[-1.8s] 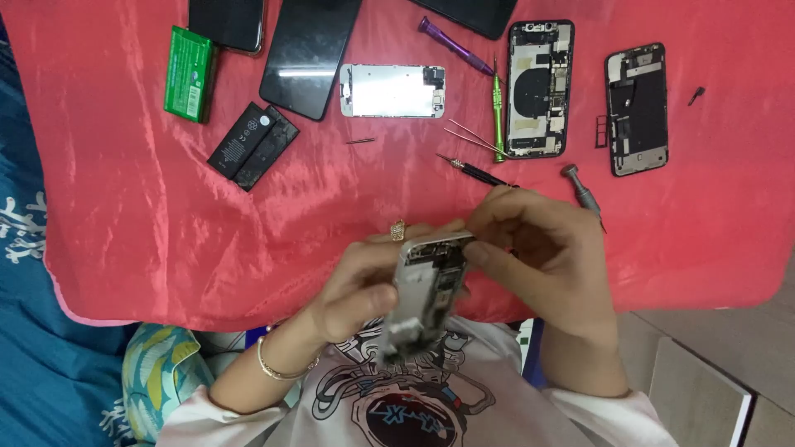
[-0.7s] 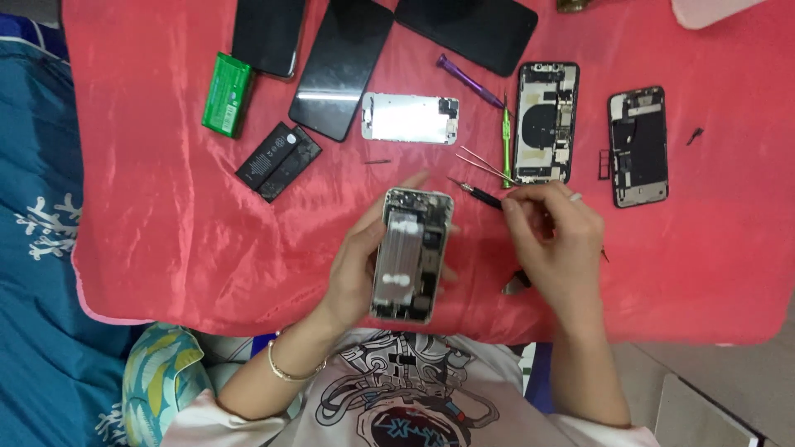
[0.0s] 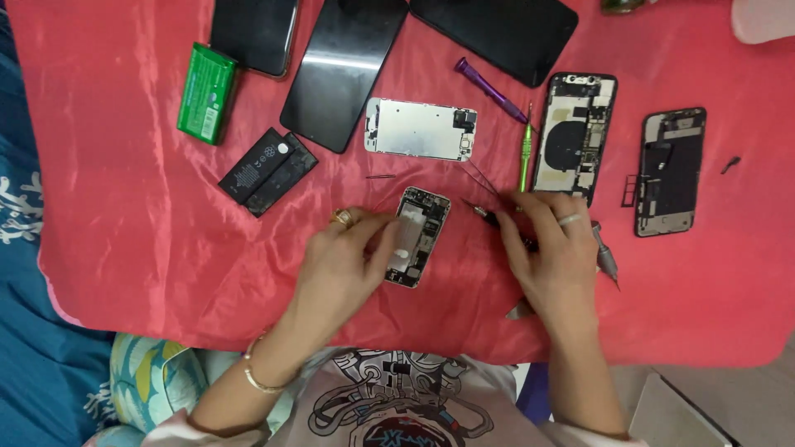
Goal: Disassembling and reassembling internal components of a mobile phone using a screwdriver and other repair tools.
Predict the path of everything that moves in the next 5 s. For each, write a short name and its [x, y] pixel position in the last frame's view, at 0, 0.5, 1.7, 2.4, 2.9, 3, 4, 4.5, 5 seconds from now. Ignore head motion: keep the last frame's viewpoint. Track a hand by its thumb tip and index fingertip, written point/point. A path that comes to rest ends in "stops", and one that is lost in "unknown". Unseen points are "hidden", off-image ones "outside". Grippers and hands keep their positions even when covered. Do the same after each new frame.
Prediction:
black precision screwdriver with silver collar: [502, 225] [503, 224] [513, 267] [464, 213] [478, 265] [478, 269] [484, 319] [487, 326] [489, 334]
left hand: [398, 228]/[398, 218] [399, 142]/[399, 137] [385, 130]/[387, 125] [367, 123]/[384, 119] [396, 163]/[395, 135] [396, 173]/[395, 146] [419, 292]/[425, 267] [421, 301]/[425, 291] [425, 311]/[429, 301]
right hand: [504, 212]/[513, 196] [493, 176]/[500, 162] [486, 234]/[490, 221] [446, 175]/[448, 152] [459, 233]/[460, 217] [460, 239]/[462, 222] [481, 322]/[480, 305] [484, 332]/[487, 315] [490, 345]/[489, 324]

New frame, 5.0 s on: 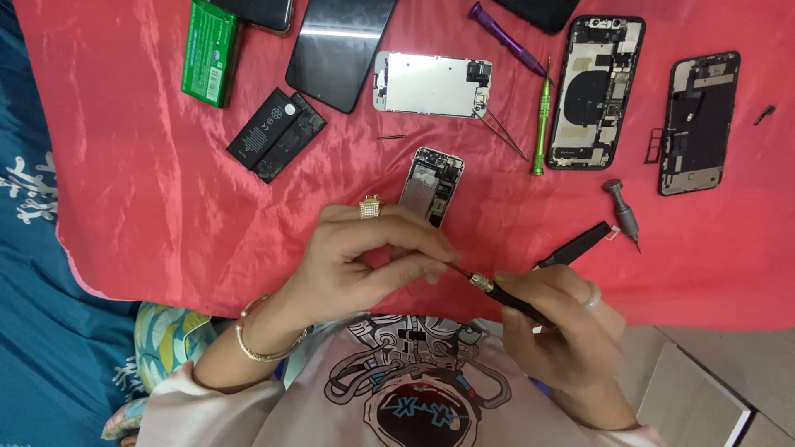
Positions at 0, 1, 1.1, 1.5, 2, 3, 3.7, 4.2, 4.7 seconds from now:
opened silver phone chassis: [427, 194] [427, 194] [427, 194] [427, 194] [427, 194] [437, 204] [472, 274] [479, 293] [469, 284]
black precision screwdriver with silver collar: [507, 297] [511, 293] [512, 293] [503, 282] [499, 247] [496, 195] [599, 285] [587, 303] [568, 318]
left hand: [443, 264]/[447, 254] [445, 278]/[453, 264] [444, 280]/[453, 266] [440, 274]/[443, 254] [435, 226]/[433, 209] [433, 192]/[414, 173] [482, 265]/[481, 230] [492, 293]/[488, 253] [476, 290]/[473, 254]
right hand: [511, 301]/[509, 281] [523, 299]/[514, 272] [524, 297]/[512, 273] [512, 275]/[495, 264] [494, 247]/[499, 233] [505, 193]/[499, 190] [623, 296]/[599, 267] [601, 316]/[605, 288] [574, 309]/[585, 302]

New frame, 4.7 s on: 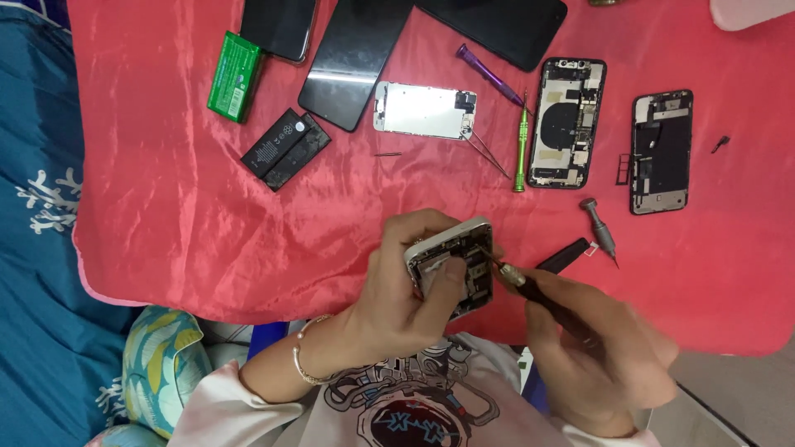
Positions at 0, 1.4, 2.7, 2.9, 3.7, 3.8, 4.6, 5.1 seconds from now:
opened silver phone chassis: [452, 271] [453, 263] [450, 253] stops
black precision screwdriver with silver collar: [538, 294] [531, 285] stops
right hand: [544, 287]/[551, 278] [535, 279]/[546, 275] [513, 287]/[526, 256] [527, 277]/[528, 264] [517, 274]/[532, 265] [521, 272]/[532, 267] [524, 276]/[532, 267] [516, 279]/[537, 270]

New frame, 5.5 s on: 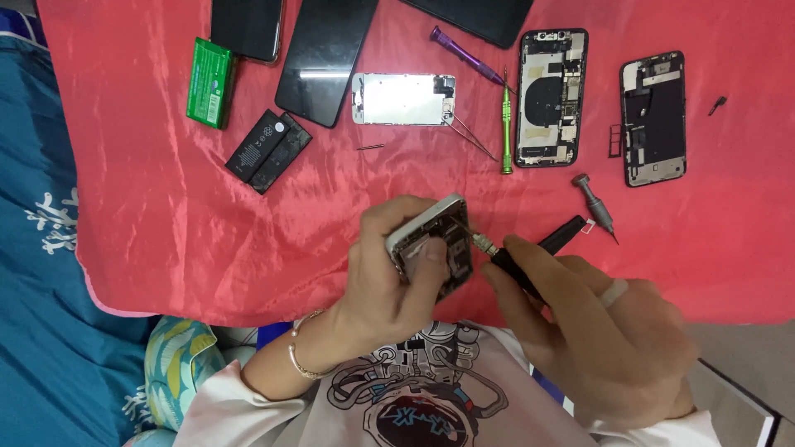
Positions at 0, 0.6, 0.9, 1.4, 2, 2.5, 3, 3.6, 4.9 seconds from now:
opened silver phone chassis: [432, 251] [434, 265] [435, 267] [437, 269] [442, 254] [444, 248] [446, 257] [437, 261] [433, 271]
black precision screwdriver with silver collar: [507, 264] [508, 270] [510, 272] [512, 274] [508, 275] [513, 261] [506, 242] [495, 238] [505, 263]
left hand: [433, 243]/[423, 207] [433, 245]/[430, 213] [432, 247]/[432, 218] [438, 249]/[434, 215] [445, 251]/[434, 219] [444, 247]/[448, 213] [448, 243]/[448, 211] [432, 243]/[434, 212] [413, 246]/[427, 216]
right hand: [493, 259]/[522, 242] [503, 260]/[518, 239] [507, 264]/[518, 244] [507, 266]/[524, 243] [541, 327]/[516, 265] [511, 264]/[536, 245] [520, 256]/[521, 246] [519, 271]/[507, 247] [504, 257]/[510, 248]

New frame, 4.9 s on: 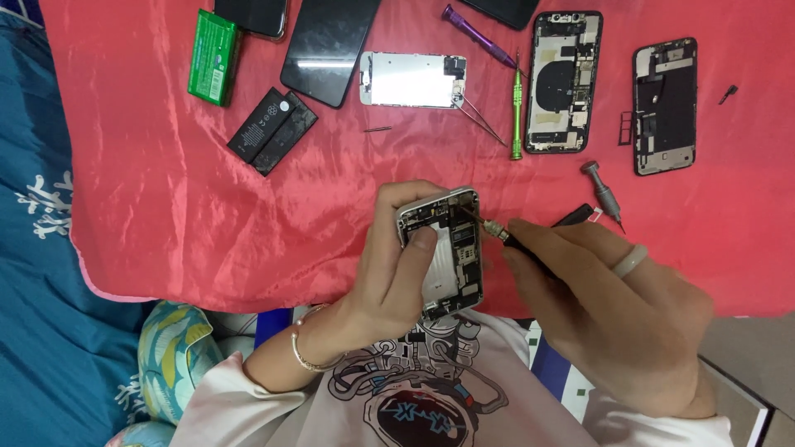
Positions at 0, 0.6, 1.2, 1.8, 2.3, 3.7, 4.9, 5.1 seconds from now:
opened silver phone chassis: [442, 253] [444, 262] [451, 259] [448, 256] [445, 258] [442, 257] [441, 280] [444, 284]
black precision screwdriver with silver collar: [517, 245] [519, 249] [523, 251] [508, 245] [507, 248] [506, 224] [504, 227] [508, 233]
left hand: [422, 228]/[437, 197] [426, 229]/[440, 201] [430, 238]/[441, 203] [447, 239]/[445, 204] [445, 238]/[442, 205] [443, 236]/[444, 203] [439, 254]/[446, 195] [446, 264]/[453, 199]
right hand: [516, 239]/[523, 229] [522, 250]/[530, 234] [530, 250]/[542, 232] [521, 292]/[500, 246] [514, 271]/[515, 235] [532, 254]/[524, 237] [495, 230]/[537, 216] [518, 241]/[562, 245]

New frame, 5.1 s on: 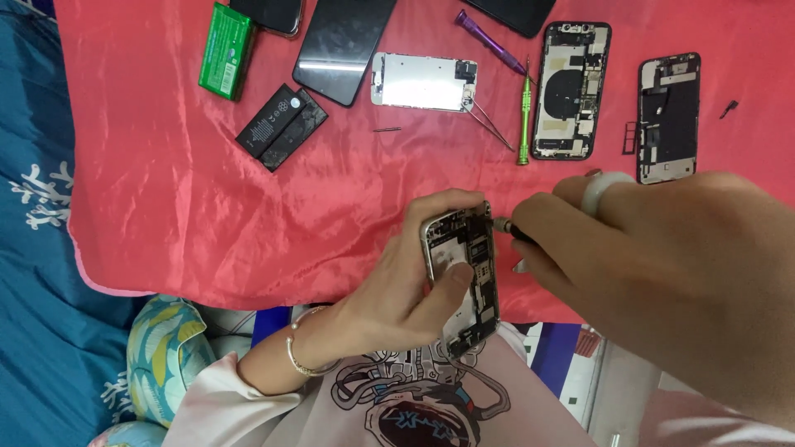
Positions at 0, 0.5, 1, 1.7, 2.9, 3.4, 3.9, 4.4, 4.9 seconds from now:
opened silver phone chassis: [461, 282] [458, 283] [451, 279] [450, 280] [455, 280] [453, 280] [451, 282] [447, 289] [448, 301]
black precision screwdriver with silver collar: [524, 233] [527, 237] [529, 239] [535, 241] [539, 238] [538, 242] [538, 242] [538, 251] [544, 256]
left hand: [463, 263]/[472, 198] [463, 265]/[476, 207] [455, 260]/[468, 198] [458, 259]/[465, 200] [459, 268]/[475, 206] [459, 274]/[472, 204] [454, 270]/[466, 205] [446, 273]/[453, 206] [441, 277]/[457, 211]
right hand: [535, 242]/[578, 247] [527, 232]/[559, 232] [528, 245]/[539, 226] [533, 236]/[543, 225] [522, 250]/[554, 240] [526, 250]/[556, 229] [532, 251]/[545, 220] [531, 264]/[549, 235] [536, 262]/[555, 242]

